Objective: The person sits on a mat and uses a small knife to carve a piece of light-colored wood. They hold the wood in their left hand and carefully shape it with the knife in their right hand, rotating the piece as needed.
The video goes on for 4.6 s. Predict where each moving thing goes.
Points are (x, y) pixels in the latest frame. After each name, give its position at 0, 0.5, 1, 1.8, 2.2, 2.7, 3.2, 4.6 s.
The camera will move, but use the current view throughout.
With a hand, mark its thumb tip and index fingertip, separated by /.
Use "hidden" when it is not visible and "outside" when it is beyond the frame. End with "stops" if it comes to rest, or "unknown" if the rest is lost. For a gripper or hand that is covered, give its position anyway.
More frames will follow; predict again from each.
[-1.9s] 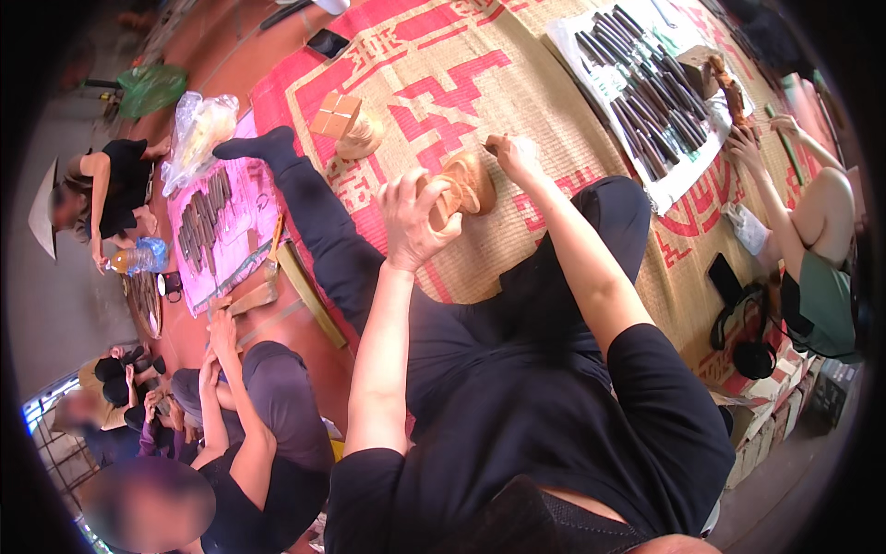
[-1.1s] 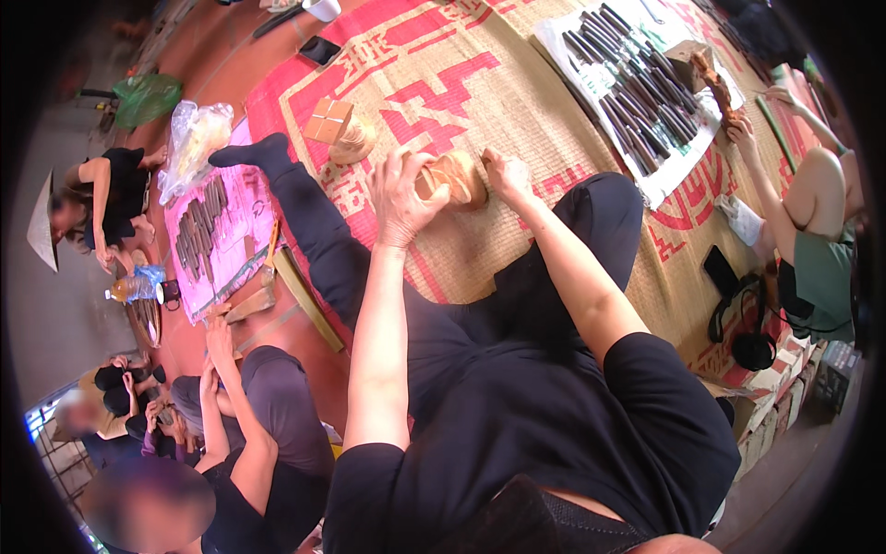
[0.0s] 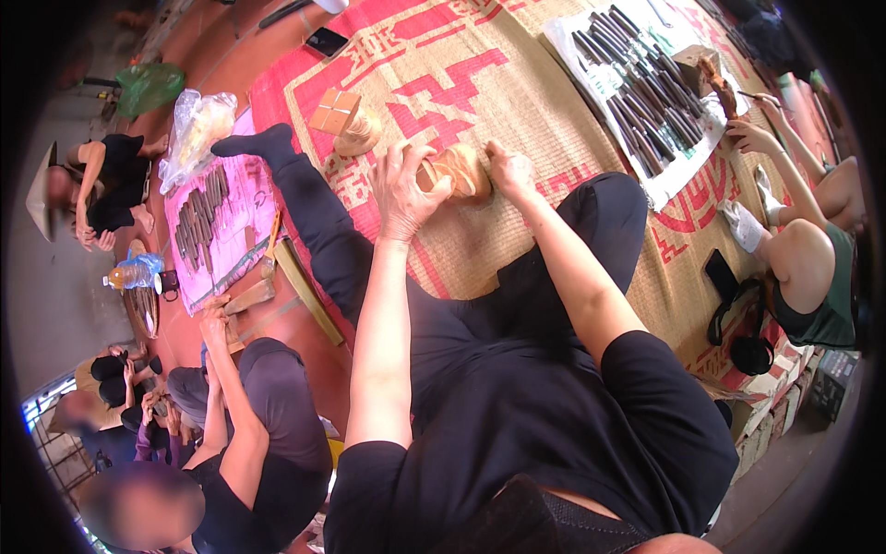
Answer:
small carving knife: (489, 150) (484, 145) (454, 158) (457, 161) (465, 160) (489, 162) (497, 182) (494, 184)
left hand: (444, 180)/(431, 154) (433, 180)/(421, 156) (446, 174)/(431, 149) (443, 174)/(429, 149) (441, 174)/(425, 150) (442, 171)/(425, 149) (431, 169)/(417, 146) (420, 141)/(405, 127)
right hand: (488, 154)/(489, 152) (484, 152)/(484, 147) (464, 170)/(466, 165) (465, 171)/(463, 159) (476, 168)/(475, 161) (491, 167)/(486, 162) (502, 187)/(491, 180) (504, 192)/(498, 172)

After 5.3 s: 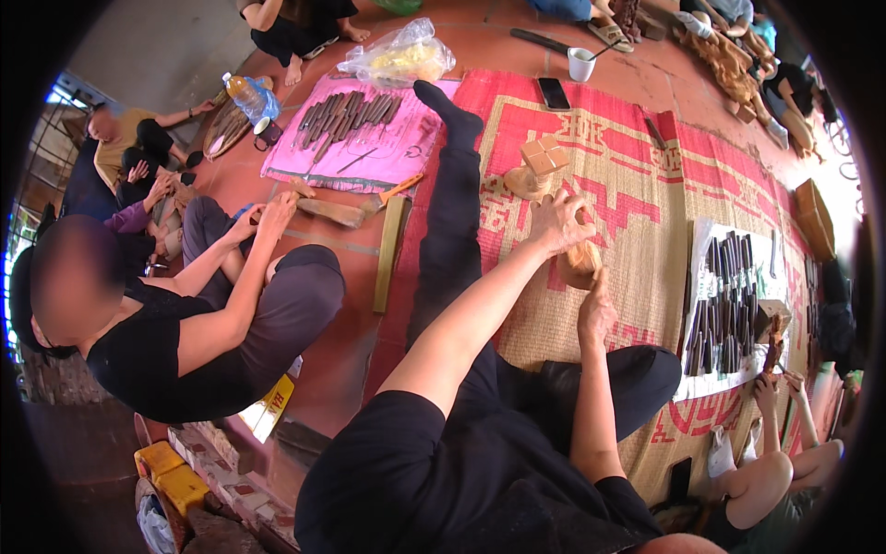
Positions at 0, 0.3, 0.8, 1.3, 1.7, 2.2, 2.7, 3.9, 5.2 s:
light wooden carving: (580, 255) (581, 259) (579, 258) (577, 254) (578, 263) (585, 263) (587, 274) (577, 273) (566, 277)
small carving knife: (598, 278) (598, 297) (596, 286) (589, 262) (598, 264) (585, 265) (579, 276) (595, 274) (584, 266)
left hand: (588, 231)/(580, 211) (592, 232)/(582, 211) (586, 231)/(582, 212) (587, 238)/(586, 215) (583, 245)/(589, 224) (588, 260)/(598, 238) (586, 277)/(602, 253) (576, 268)/(585, 217) (564, 257)/(560, 231)
right hand: (595, 297)/(605, 273) (595, 314)/(603, 293) (595, 296)/(598, 282) (584, 284)/(582, 272) (591, 280)/(593, 267) (578, 279)/(580, 271) (578, 284)/(579, 281) (590, 283)/(591, 270) (589, 282)/(587, 271)

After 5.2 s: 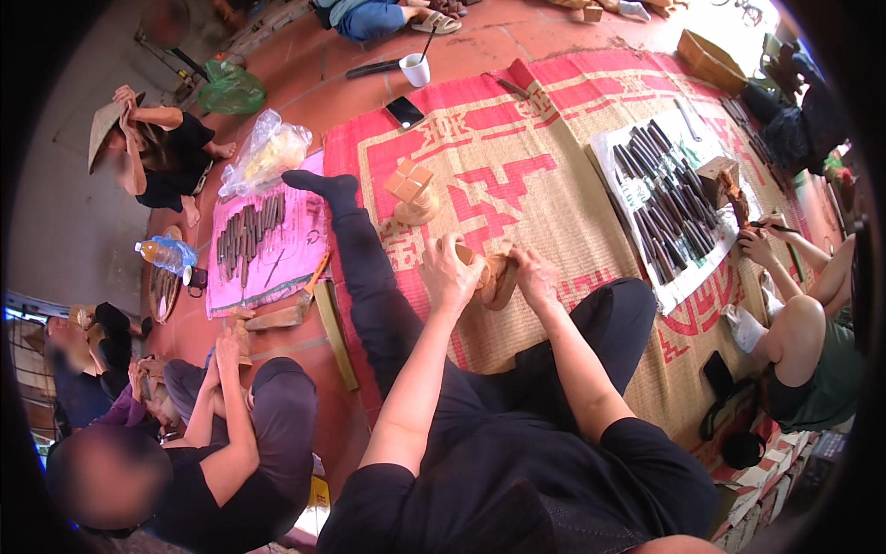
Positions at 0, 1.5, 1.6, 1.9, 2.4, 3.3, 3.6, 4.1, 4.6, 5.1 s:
light wooden carving: (489, 274) (498, 276) (498, 274) (501, 265) (504, 263) (499, 270) (480, 270) stops
small carving knife: (508, 251) (532, 245) (532, 247) (532, 247) (521, 259) (524, 268) (495, 256) (508, 259) (525, 266) (521, 237)
left hand: (477, 258)/(459, 239) (484, 266)/(476, 239) (487, 268)/(481, 238) (497, 278)/(511, 237) (513, 265)/(501, 237) (485, 256)/(478, 249) (471, 254)/(464, 249) stops
right hand: (520, 262)/(513, 253) (541, 257)/(535, 244) (540, 257)/(535, 244) (537, 258)/(533, 244) (527, 268)/(522, 256) (529, 273)/(518, 260) (507, 271)/(495, 258) (522, 269)/(512, 260) (526, 269)/(517, 259) (527, 253)/(520, 240)

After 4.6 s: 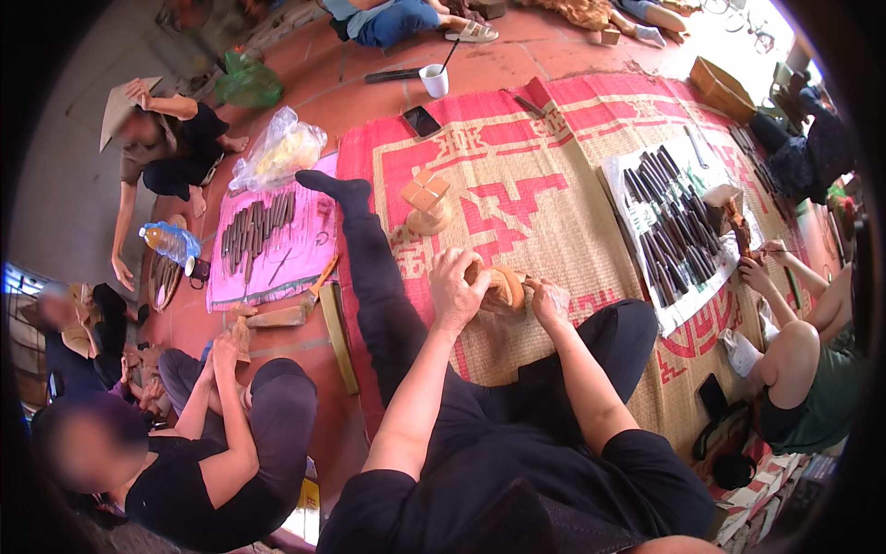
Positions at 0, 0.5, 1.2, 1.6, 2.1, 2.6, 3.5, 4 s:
small carving knife: (529, 283) (528, 254) (519, 261) (519, 261) (511, 263) (520, 272) (512, 280) (513, 277)
left hand: (484, 272)/(477, 264) (484, 268)/(477, 263) (492, 278)/(484, 270) (495, 278)/(490, 272) (495, 282)/(490, 274) (483, 278)/(479, 271) (501, 290)/(498, 278) (503, 294)/(482, 254)
right hand: (531, 286)/(521, 275) (532, 270)/(526, 257) (521, 279)/(517, 267) (523, 280)/(518, 269) (526, 282)/(515, 271) (533, 276)/(523, 266) (518, 293)/(515, 281) (516, 293)/(511, 275)

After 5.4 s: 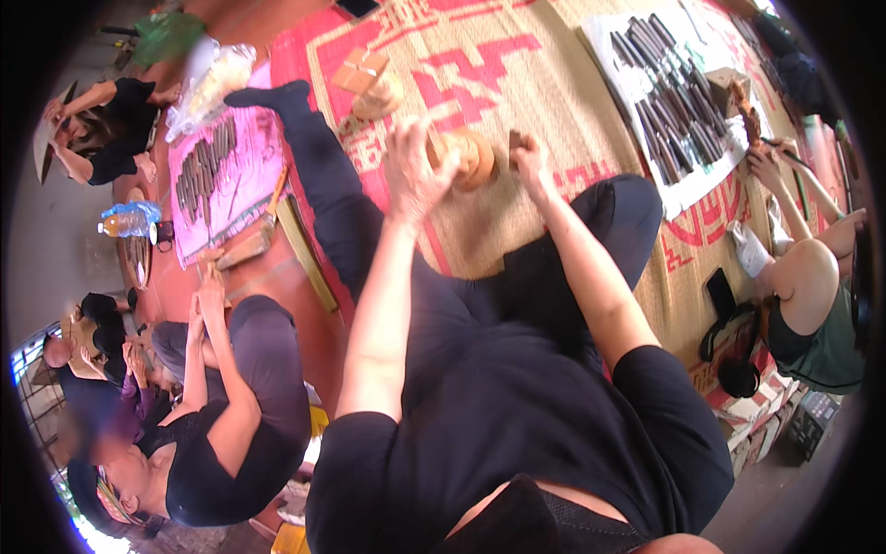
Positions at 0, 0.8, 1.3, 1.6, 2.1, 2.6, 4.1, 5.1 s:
small carving knife: (516, 140) (484, 134) (496, 138) (513, 124) (482, 131) (481, 127) (512, 128) (455, 137)
left hand: (453, 152)/(430, 121) (452, 153)/(422, 119) (462, 155)/(432, 119) (458, 150)/(430, 117) (457, 151)/(433, 120) (461, 149)/(435, 117) (440, 166)/(422, 127) (455, 170)/(443, 127)
right hand: (509, 152)/(508, 147) (495, 148)/(489, 128) (495, 148)/(494, 132) (506, 135)/(505, 125) (494, 145)/(486, 130) (496, 139)/(488, 126) (510, 129)/(502, 121) (466, 141)/(451, 134)

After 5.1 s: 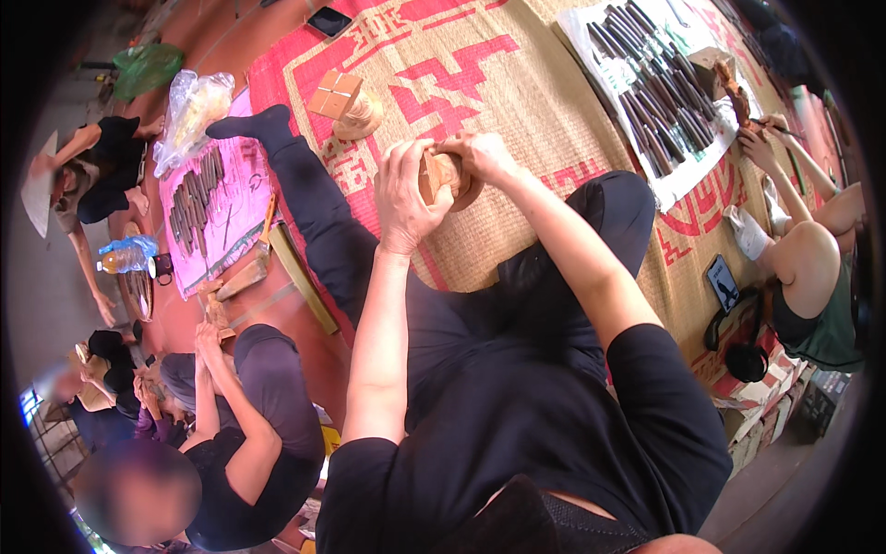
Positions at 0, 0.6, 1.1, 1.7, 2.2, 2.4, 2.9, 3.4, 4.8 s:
small carving knife: (443, 147) (447, 132) (455, 142) (474, 133) (448, 147) (476, 141) (442, 146) (469, 143) (445, 144)
left hand: (443, 184)/(427, 142) (448, 184)/(436, 140) (450, 180)/(439, 136) (431, 181)/(415, 140) (428, 183)/(411, 143) (428, 186)/(410, 146) (428, 186)/(412, 144) (446, 189)/(435, 146) (445, 208)/(436, 167)
right hand: (455, 150)/(439, 143) (465, 136)/(446, 129) (475, 154)/(461, 140) (489, 153)/(472, 139) (475, 159)/(458, 149) (489, 154)/(470, 139) (470, 150)/(449, 139) (472, 146)/(458, 141) (455, 155)/(445, 146)

